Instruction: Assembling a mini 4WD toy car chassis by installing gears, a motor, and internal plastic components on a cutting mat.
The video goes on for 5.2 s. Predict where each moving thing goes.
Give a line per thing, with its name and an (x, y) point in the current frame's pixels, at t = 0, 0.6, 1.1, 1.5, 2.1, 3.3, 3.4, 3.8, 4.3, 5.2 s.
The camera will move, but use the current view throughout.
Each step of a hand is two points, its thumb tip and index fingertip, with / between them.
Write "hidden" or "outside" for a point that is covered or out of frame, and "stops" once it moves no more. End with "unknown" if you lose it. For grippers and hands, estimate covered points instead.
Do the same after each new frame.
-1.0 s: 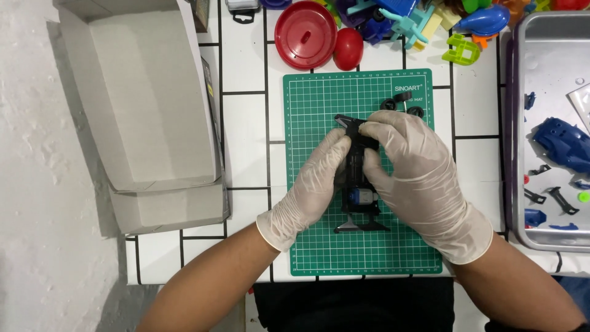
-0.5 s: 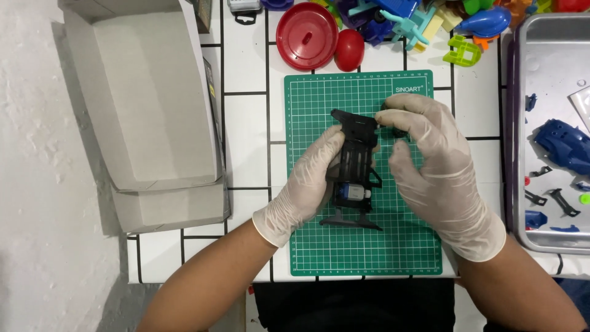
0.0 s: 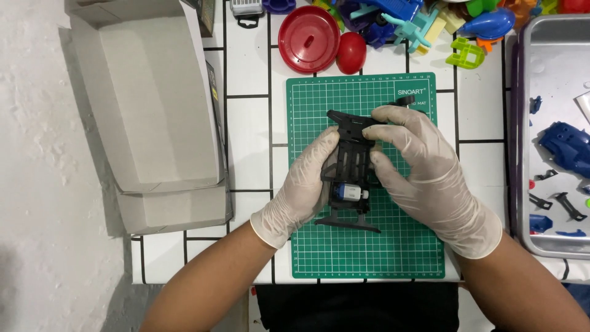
black toy car chassis with motor: (350, 171) (351, 165) (351, 164) (353, 166) (346, 161) (346, 164) (347, 164) (348, 164) (348, 161) (350, 156)
left hand: (334, 134)/(359, 131) (342, 143)/(359, 127) (344, 142)/(360, 124) (347, 145)/(362, 126) (334, 140)/(349, 121) (332, 139)/(349, 121) (332, 139)/(352, 123) (335, 141)/(352, 121) (335, 138)/(355, 120) (342, 142)/(336, 121)
right hand: (375, 150)/(368, 132) (417, 116)/(402, 133) (408, 136)/(402, 156) (409, 135)/(403, 155) (382, 165)/(356, 163) (381, 174)/(352, 173) (382, 172)/(356, 172) (386, 170)/(359, 167) (467, 132)/(454, 144) (413, 112)/(419, 95)

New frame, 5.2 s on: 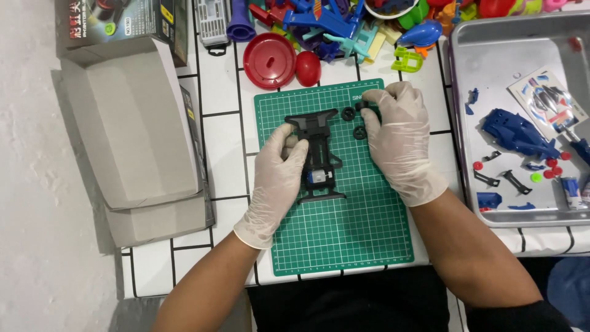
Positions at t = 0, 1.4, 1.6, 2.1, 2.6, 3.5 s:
black wheel on metal axle: (361, 106) outside outside outside outside (357, 234)
left hand: (305, 143)/(300, 127) (528, 168)/(523, 176) (532, 168)/(538, 180) (532, 162)/(536, 177) (529, 155)/(538, 165) (307, 123)/(314, 122)
right hand: (367, 112)/(368, 98) (581, 182)/(582, 163) outside outside outside (352, 243)/(345, 230)

